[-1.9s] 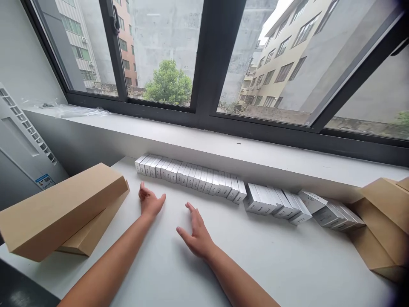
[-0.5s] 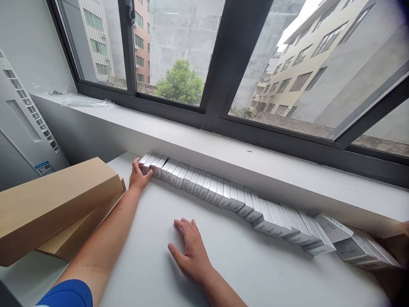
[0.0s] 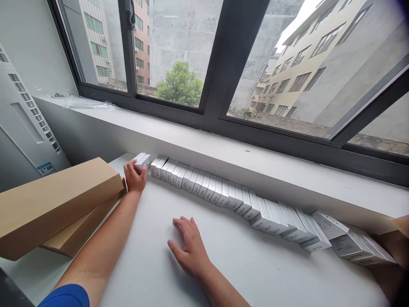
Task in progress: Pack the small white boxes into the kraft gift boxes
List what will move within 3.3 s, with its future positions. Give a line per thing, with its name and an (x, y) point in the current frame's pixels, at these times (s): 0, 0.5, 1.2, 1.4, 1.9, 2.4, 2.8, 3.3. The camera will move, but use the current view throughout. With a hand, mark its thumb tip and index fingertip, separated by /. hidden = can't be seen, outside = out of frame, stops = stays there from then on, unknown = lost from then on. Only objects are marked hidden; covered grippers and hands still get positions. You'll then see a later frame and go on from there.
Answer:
pair of small white boxes: (140, 162) (182, 183) (198, 230) (197, 229) (197, 222) (181, 230) (177, 231) (177, 231)
left hand: (145, 165)/(136, 159) (172, 175)/(174, 170) (196, 235)/(187, 200) (194, 229)/(192, 210) (197, 237)/(187, 199) (183, 244)/(193, 209) (164, 175)/(149, 162) (155, 172)/(145, 161)
right hand: (172, 243)/(173, 222) (183, 225)/(193, 206) (216, 207)/(195, 203) (221, 209)/(200, 204) (229, 215)/(210, 209) (208, 212)/(198, 205) (202, 212)/(197, 209) (202, 212)/(194, 211)

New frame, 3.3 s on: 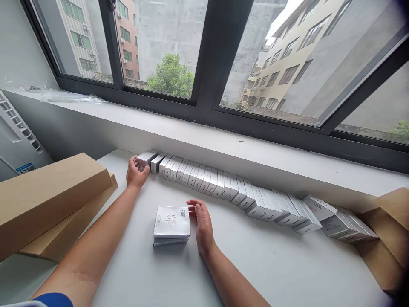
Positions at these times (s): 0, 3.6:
pair of small white boxes: (146, 160) outside
right hand: (197, 204)/(189, 204) outside/(224, 304)

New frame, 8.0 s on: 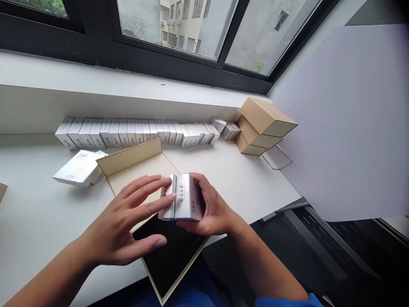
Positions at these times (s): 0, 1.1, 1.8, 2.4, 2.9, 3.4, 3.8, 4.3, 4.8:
pair of small white boxes: (81, 169) (93, 163) (138, 193) (217, 245) (181, 239) (180, 253) (190, 241) (195, 243) (186, 246)
pair of small white boxes: (182, 198) (200, 212) (204, 213) (198, 217) (192, 220) (208, 220) stops
left hand: (155, 224)/(170, 192) (99, 179)/(87, 161) unknown
right hand: (181, 224)/(184, 179) (216, 224)/(202, 209) (198, 237)/(201, 206) (208, 216)/(211, 207) (197, 237)/(192, 214) (212, 238)/(200, 203) (207, 210)/(205, 198) (208, 210)/(207, 199) (206, 206)/(205, 197)

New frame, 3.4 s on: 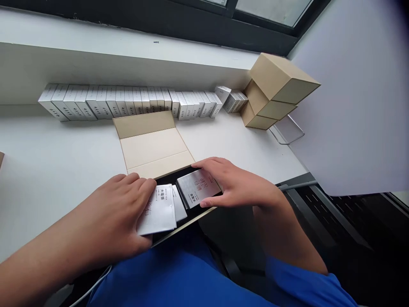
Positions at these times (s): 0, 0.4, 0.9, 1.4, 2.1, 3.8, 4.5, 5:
pair of small white boxes: (160, 210) (173, 201) (177, 203) (168, 205) (157, 205) hidden hidden hidden
left hand: (144, 225)/(147, 206) (169, 217)/(164, 193) (176, 205)/(179, 190) (185, 208)/(176, 195) (176, 203)/(174, 197) (132, 228)/(101, 176) unknown
right hand: (201, 203)/(191, 171) (197, 177)/(196, 166) (199, 177)/(198, 166) (197, 174)/(196, 165) (199, 165)/(197, 158) (216, 149)/(200, 135) (106, 108)/(85, 91) outside

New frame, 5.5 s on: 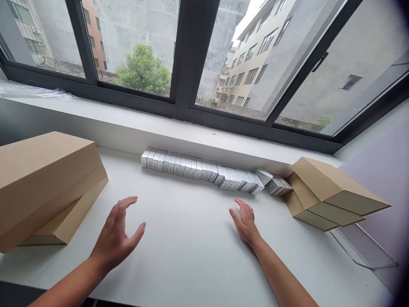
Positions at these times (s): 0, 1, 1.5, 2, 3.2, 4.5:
kraft gift box: (337, 186) (337, 186) (337, 186) (333, 180) (199, 243) (199, 234)
left hand: (141, 222)/(136, 202) (162, 165)/(137, 152) unknown
right hand: (232, 209)/(233, 200) (255, 202)/(255, 199) (328, 207)/(336, 210) (329, 184)/(380, 199) (235, 237)/(231, 227) (223, 270)/(233, 282)

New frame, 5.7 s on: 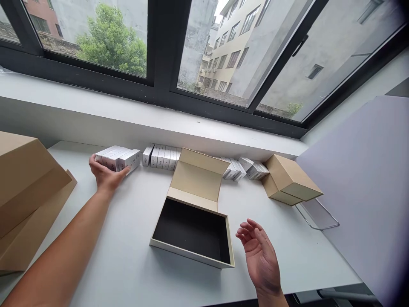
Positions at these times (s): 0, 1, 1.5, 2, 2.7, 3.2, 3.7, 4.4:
pair of small white boxes: hidden (188, 182) (181, 183) (165, 181) (186, 222) (194, 227) (194, 228) (195, 237)
pair of small white boxes: hidden (203, 207) (203, 220) (213, 217) (215, 240) (222, 242) stops
right hand: (257, 226)/(248, 220) (199, 202)/(206, 185) (201, 227)/(200, 182) (212, 240)/(205, 195) (205, 211)/(207, 226) (220, 205)/(232, 197) (217, 206)/(234, 197) (215, 208)/(225, 198)

